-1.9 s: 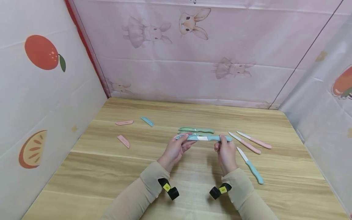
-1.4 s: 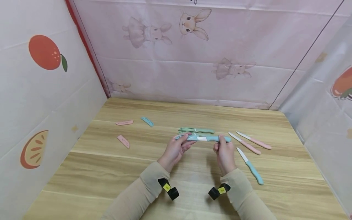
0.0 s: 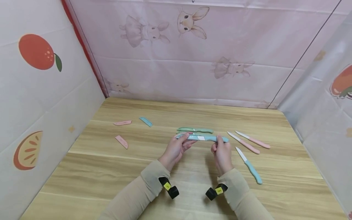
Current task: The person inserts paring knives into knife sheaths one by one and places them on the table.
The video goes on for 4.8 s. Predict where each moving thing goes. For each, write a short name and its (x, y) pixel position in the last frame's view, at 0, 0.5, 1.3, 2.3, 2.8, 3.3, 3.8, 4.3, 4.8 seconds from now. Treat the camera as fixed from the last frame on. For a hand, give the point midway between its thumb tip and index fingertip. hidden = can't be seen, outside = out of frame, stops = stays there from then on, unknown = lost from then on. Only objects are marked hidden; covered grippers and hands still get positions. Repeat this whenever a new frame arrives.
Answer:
blue paring knife: (208, 138) (207, 138) (206, 138) (204, 137) (202, 134) (201, 134) (198, 136) (197, 139) (196, 139)
left hand: (187, 133) (187, 133) (188, 133) (188, 133) (181, 131) (175, 130) (173, 133) (173, 140) (173, 140)
right hand: (215, 137) (214, 137) (213, 137) (210, 135) (215, 133) (216, 134) (212, 139) (207, 142) (205, 142)

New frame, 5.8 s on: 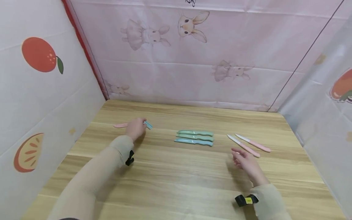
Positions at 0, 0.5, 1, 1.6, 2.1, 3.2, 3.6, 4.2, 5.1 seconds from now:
blue paring knife: (249, 168) (249, 168) (249, 168) (250, 169) (248, 164) (235, 146) (228, 142) (221, 145) (217, 145)
blue knife sheath: (147, 125) (147, 125) (145, 126) (146, 125) (152, 122) (181, 136) (186, 142) (188, 144) (187, 145)
left hand: (144, 122) (142, 122) (137, 122) (140, 127) (150, 124) (179, 135) (184, 138) stops
right hand: (229, 150) (244, 161) (247, 168) (248, 173) (248, 167) (238, 145) (236, 139) (227, 140) (225, 140)

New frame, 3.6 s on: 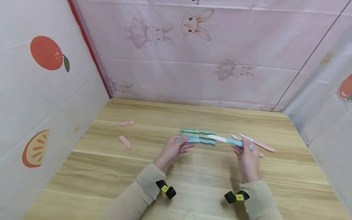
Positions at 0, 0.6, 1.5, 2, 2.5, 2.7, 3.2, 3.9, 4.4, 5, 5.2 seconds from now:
blue paring knife: (231, 141) (224, 144) (220, 144) (218, 144) (216, 144) (215, 144) (213, 144) (211, 145) stops
right hand: (239, 138) (230, 139) (227, 139) (226, 140) (224, 140) (223, 140) (221, 141) stops

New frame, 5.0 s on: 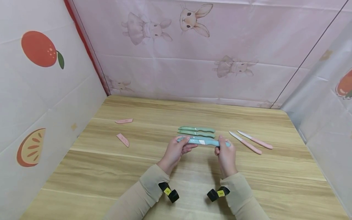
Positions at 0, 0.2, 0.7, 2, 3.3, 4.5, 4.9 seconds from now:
blue paring knife: (209, 142) (209, 142) (208, 143) (201, 140) (198, 143) stops
left hand: (188, 137) (188, 137) (189, 137) (178, 138) (178, 145) (129, 124) (123, 125)
right hand: (218, 140) (218, 140) (218, 141) (214, 139) (210, 145) (214, 148) (216, 149)

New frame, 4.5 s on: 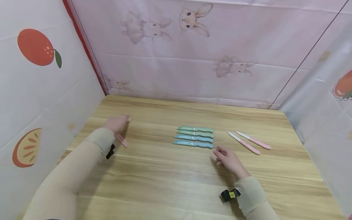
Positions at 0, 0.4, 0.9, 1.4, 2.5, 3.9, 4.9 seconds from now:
pink paring knife: (244, 144) (244, 144) (244, 144) (245, 144) (246, 147) (228, 139) (215, 142)
pink knife sheath: (128, 120) (125, 120) (125, 120) (124, 121) (133, 121) (183, 140) (184, 142)
left hand: (128, 124) (121, 125) (120, 124) (120, 126) (134, 121) (181, 137) (184, 139)
right hand: (213, 148) (215, 149) (236, 143) (245, 146) (243, 149) (237, 137) (223, 139)

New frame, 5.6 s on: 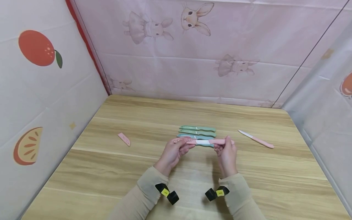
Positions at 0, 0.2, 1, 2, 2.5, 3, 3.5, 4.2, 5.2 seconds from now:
pink paring knife: (213, 142) (213, 142) (210, 142) (208, 142) (207, 142) (206, 142) (205, 143) stops
right hand: (219, 137) (218, 138) (218, 138) (217, 139) (215, 139) (215, 139) (214, 139) (212, 138) (211, 140)

